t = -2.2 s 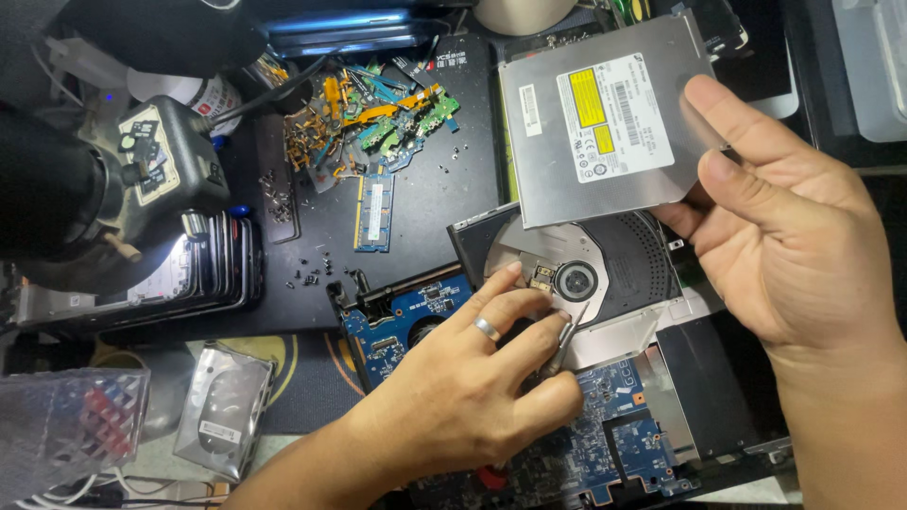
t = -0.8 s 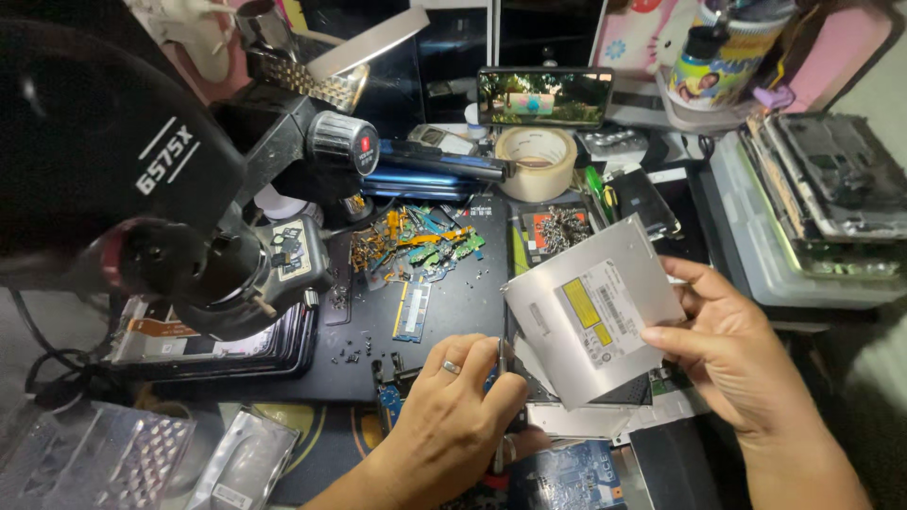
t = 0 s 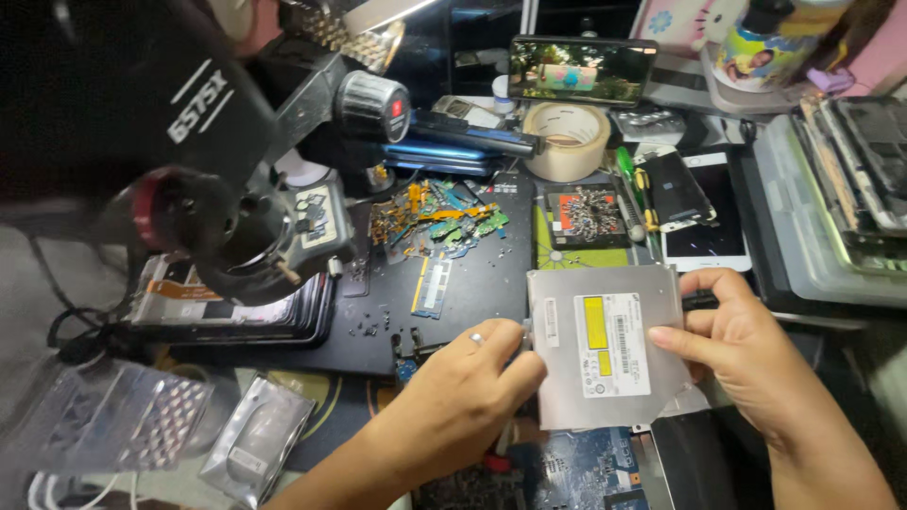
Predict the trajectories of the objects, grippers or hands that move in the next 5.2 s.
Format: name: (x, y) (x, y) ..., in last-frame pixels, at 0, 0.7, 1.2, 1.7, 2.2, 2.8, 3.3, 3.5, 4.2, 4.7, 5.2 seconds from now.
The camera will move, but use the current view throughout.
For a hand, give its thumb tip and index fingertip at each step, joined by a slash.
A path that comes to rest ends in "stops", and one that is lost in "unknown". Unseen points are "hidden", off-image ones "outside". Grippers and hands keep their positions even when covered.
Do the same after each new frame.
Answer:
silver optical drive cover with yellow label: (609, 347) (582, 338) (577, 342) (588, 345) (596, 345) (594, 334) (592, 325) (590, 329) (613, 326) (595, 319) (584, 317)
black optical drive body: (606, 362) (587, 348) (583, 350) (587, 351) (590, 346) (593, 340) (591, 329) (590, 333) (613, 330) hidden hidden
silver precision screwdriver with red cap: (516, 390) (495, 395) (494, 398) (498, 391) (508, 403) (500, 398) (496, 398) (496, 401) (508, 392) (516, 416) (494, 413)
left hand: (531, 420)/(520, 383) (529, 427)/(514, 382) (530, 424)/(516, 384) (523, 414)/(519, 378) (540, 421)/(530, 378) (525, 404)/(515, 377) (532, 397)/(517, 374) (539, 407)/(521, 375) (546, 397)/(526, 370) (533, 414)/(533, 396) (520, 401)/(513, 390)
right hand: (659, 331)/(671, 299) (654, 311)/(660, 310) (660, 314)/(649, 271) (659, 313)/(655, 283) (664, 317)/(660, 277) (675, 301)/(666, 264) (678, 299)/(659, 253) (676, 302)/(658, 257) (687, 294)/(673, 258) (673, 295)/(650, 260) (664, 314)/(642, 252)

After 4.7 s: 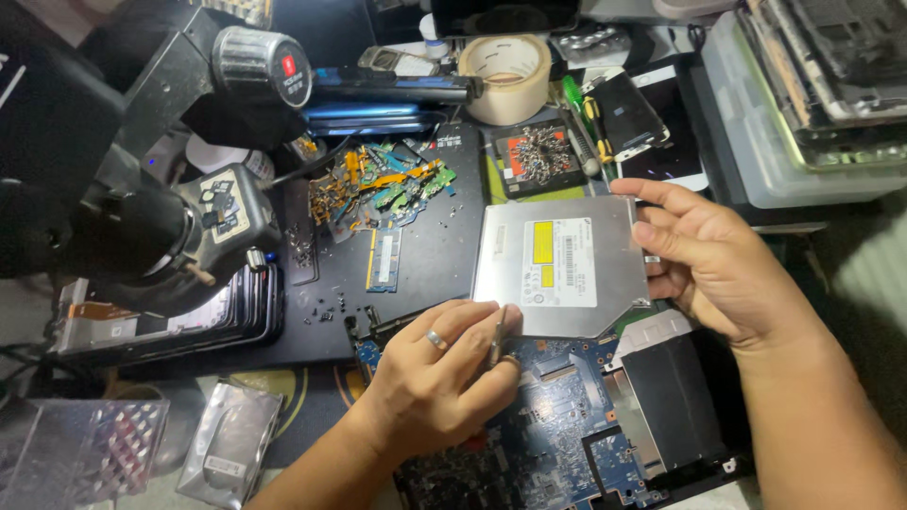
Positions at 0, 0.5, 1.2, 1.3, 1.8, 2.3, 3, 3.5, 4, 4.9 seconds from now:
silver optical drive cover with yellow label: (561, 265) (549, 264) (548, 266) (548, 267) (546, 267) (558, 260) (549, 269) (520, 263) (523, 259) (518, 274)
silver precision screwdriver with red cap: (490, 375) (469, 377) (471, 379) (470, 380) (478, 385) (488, 349) (504, 353) (519, 362) (527, 363) (448, 392)
left hand: (508, 371)/(503, 353) (494, 360)/(484, 351) (497, 363)/(485, 357) (497, 364)/(486, 355) (502, 373)/(497, 357) (506, 356)/(510, 335) (534, 361)/(533, 335) (533, 366)/(526, 353) (533, 364)/(525, 352) (504, 351)/(469, 313)
right hand: (638, 227)/(613, 194) (629, 248)/(603, 187) (622, 254)/(600, 189) (621, 255)/(600, 188) (619, 256)/(597, 188) (618, 263)/(603, 183) (610, 261)/(592, 192) (586, 279)/(588, 193) (570, 312)/(600, 176) (579, 304)/(572, 207)

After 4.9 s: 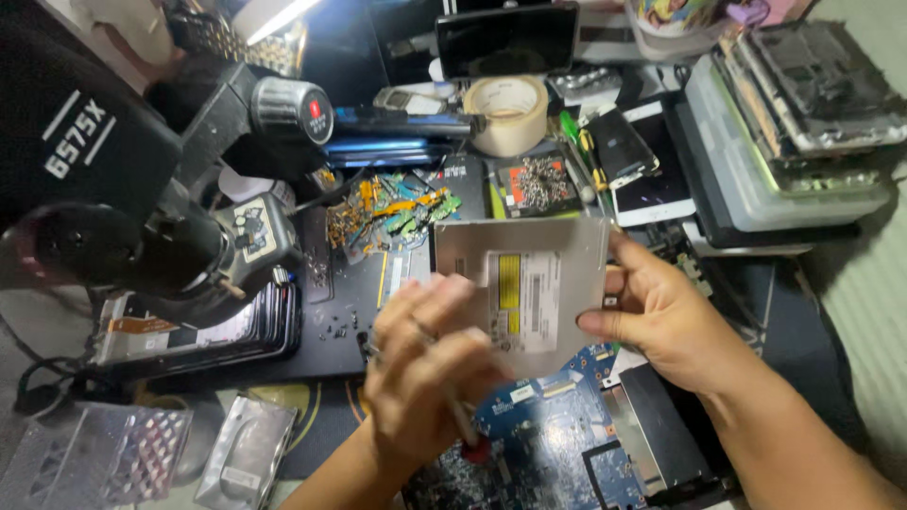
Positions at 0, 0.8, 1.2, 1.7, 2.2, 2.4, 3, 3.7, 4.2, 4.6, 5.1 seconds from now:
silver optical drive cover with yellow label: (522, 295) (543, 326) (561, 332) (585, 314) (587, 312) (590, 309) (602, 308) (595, 286) (590, 289) (559, 286) (555, 285)
black optical drive body: (519, 295) (540, 325) hidden hidden hidden hidden hidden (590, 290) (585, 293) (554, 291) (550, 290)
silver precision screwdriver with red cap: (453, 404) (432, 344) (449, 345) (481, 351) (482, 354) (486, 351) (518, 355) (479, 347) (478, 339) (449, 330) (452, 327)
left hand: (506, 365)/(473, 328) (472, 322)/(455, 265) (491, 327)/(472, 270) (515, 335)/(505, 274) (514, 336)/(507, 273) (516, 333)/(512, 271) (554, 415)/(515, 260) (530, 357)/(509, 272) (528, 335)/(504, 260) (501, 317)/(482, 251) (506, 319)/(485, 246)
right hand: (580, 323)/(571, 231) (592, 299)/(580, 265) (634, 272)/(620, 248) (657, 248)/(657, 229) (647, 256)/(651, 238) (634, 261)/(636, 232) (637, 258)/(642, 230) (649, 248)/(635, 227) (633, 263)/(614, 242) (621, 371)/(589, 248) (605, 366)/(585, 259)

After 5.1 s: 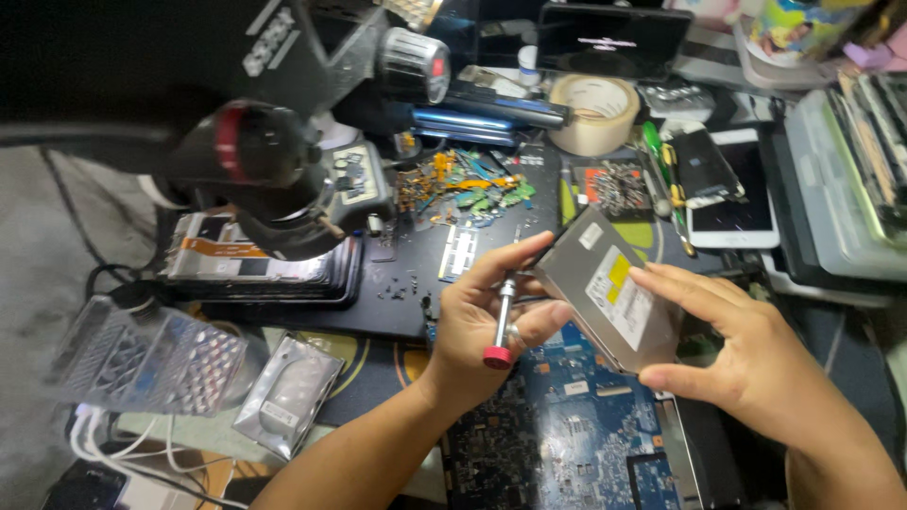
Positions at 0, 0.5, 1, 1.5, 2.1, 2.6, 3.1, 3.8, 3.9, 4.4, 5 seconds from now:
silver optical drive cover with yellow label: (612, 290) (606, 276) (620, 288) (634, 288) (627, 296) (652, 293) (675, 292) (625, 285) stops
black optical drive body: (607, 295) (603, 270) (614, 283) (628, 283) (620, 290) (597, 290) (594, 284) (612, 281) stops
silver precision screwdriver with red cap: (505, 312) (491, 293) (497, 294) (503, 294) (494, 295) stops
left hand: (563, 314)/(551, 238) (529, 280)/(526, 226) (534, 280)/(537, 235) (543, 279)/(543, 233) (535, 276)/(541, 234) stops
right hand: (643, 380)/(643, 272) (634, 300)/(671, 229) (694, 266)/(689, 246) (713, 264)/(709, 254) (701, 269)/(697, 248) (723, 267)/(719, 248) (733, 256)/(731, 238) (696, 262)/(703, 237) stops

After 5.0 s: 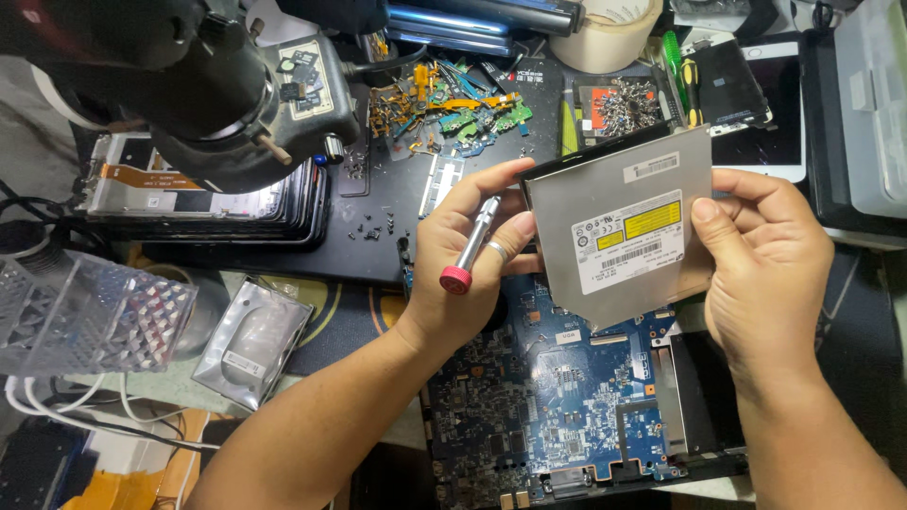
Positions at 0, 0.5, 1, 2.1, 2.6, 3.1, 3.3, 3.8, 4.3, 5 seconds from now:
silver optical drive cover with yellow label: (622, 229) (635, 233) (638, 230) (634, 225) (622, 222) (617, 232) (611, 229) (604, 170) (594, 258) (583, 234)
black optical drive body: (616, 224) (627, 228) (632, 225) (630, 223) (617, 222) (614, 231) (608, 228) (599, 168) (593, 195) (585, 228)
silver precision screwdriver with red cap: (475, 238) (490, 233) (504, 228) (502, 229) (483, 238) (479, 239) (476, 241) (436, 246) (425, 245) (448, 278)
left hand: (528, 219)/(531, 165) (538, 216)/(542, 165) (547, 214)/(553, 166) (547, 213)/(550, 163) (544, 224)/(536, 165) (540, 223)/(532, 165) (536, 225)/(528, 167) (514, 234)/(487, 168) (504, 242)/(478, 173) (504, 250)/(495, 209)
right hand: (698, 204)/(710, 177) (712, 203)/(715, 180) (712, 199)/(716, 176) (701, 189)/(702, 164) (688, 189)/(697, 162) (681, 199)/(688, 170) (669, 215)/(685, 173) (681, 217)/(700, 147) (686, 225)/(670, 173) (636, 247)/(671, 186)

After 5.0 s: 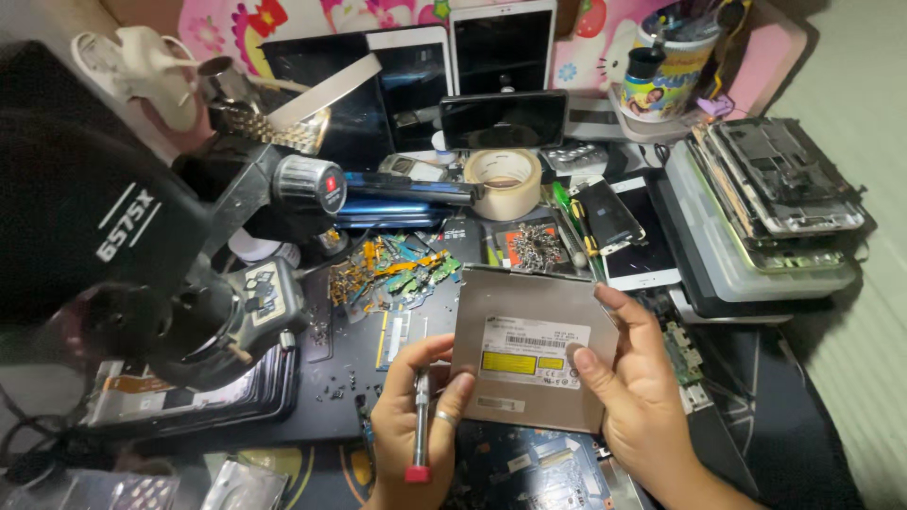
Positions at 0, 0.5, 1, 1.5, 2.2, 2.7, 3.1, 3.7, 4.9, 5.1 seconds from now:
silver optical drive cover with yellow label: (533, 350) (528, 374) (526, 371) (531, 366) (548, 363) (554, 359) (574, 345) (582, 337) (538, 331) (540, 328)
black optical drive body: (533, 344) (524, 358) (525, 366) (530, 362) (547, 360) (557, 352) (564, 347) (577, 337) hidden hidden
silver precision screwdriver with red cap: (421, 415) (406, 417) (398, 423) (405, 423) (430, 429) (439, 423) (487, 438) (512, 439) (429, 406) (436, 405)
left hand: (468, 378)/(453, 342) (449, 378)/(443, 360) (456, 383)/(437, 355) (455, 381)/(446, 343) (477, 385)/(465, 343) (491, 386)/(473, 334) (551, 442)/(495, 337) (553, 437)/(512, 341) (483, 417)/(451, 320) (489, 413)/(455, 320)
right hand: (579, 354)/(595, 294) (578, 372)/(591, 311) (580, 371)/(591, 316) (577, 366)/(594, 313) (588, 349)/(602, 300) (604, 344)/(612, 298) (627, 319)/(622, 279) (635, 308)/(629, 279) (620, 310)/(594, 271) (624, 302)/(593, 273)

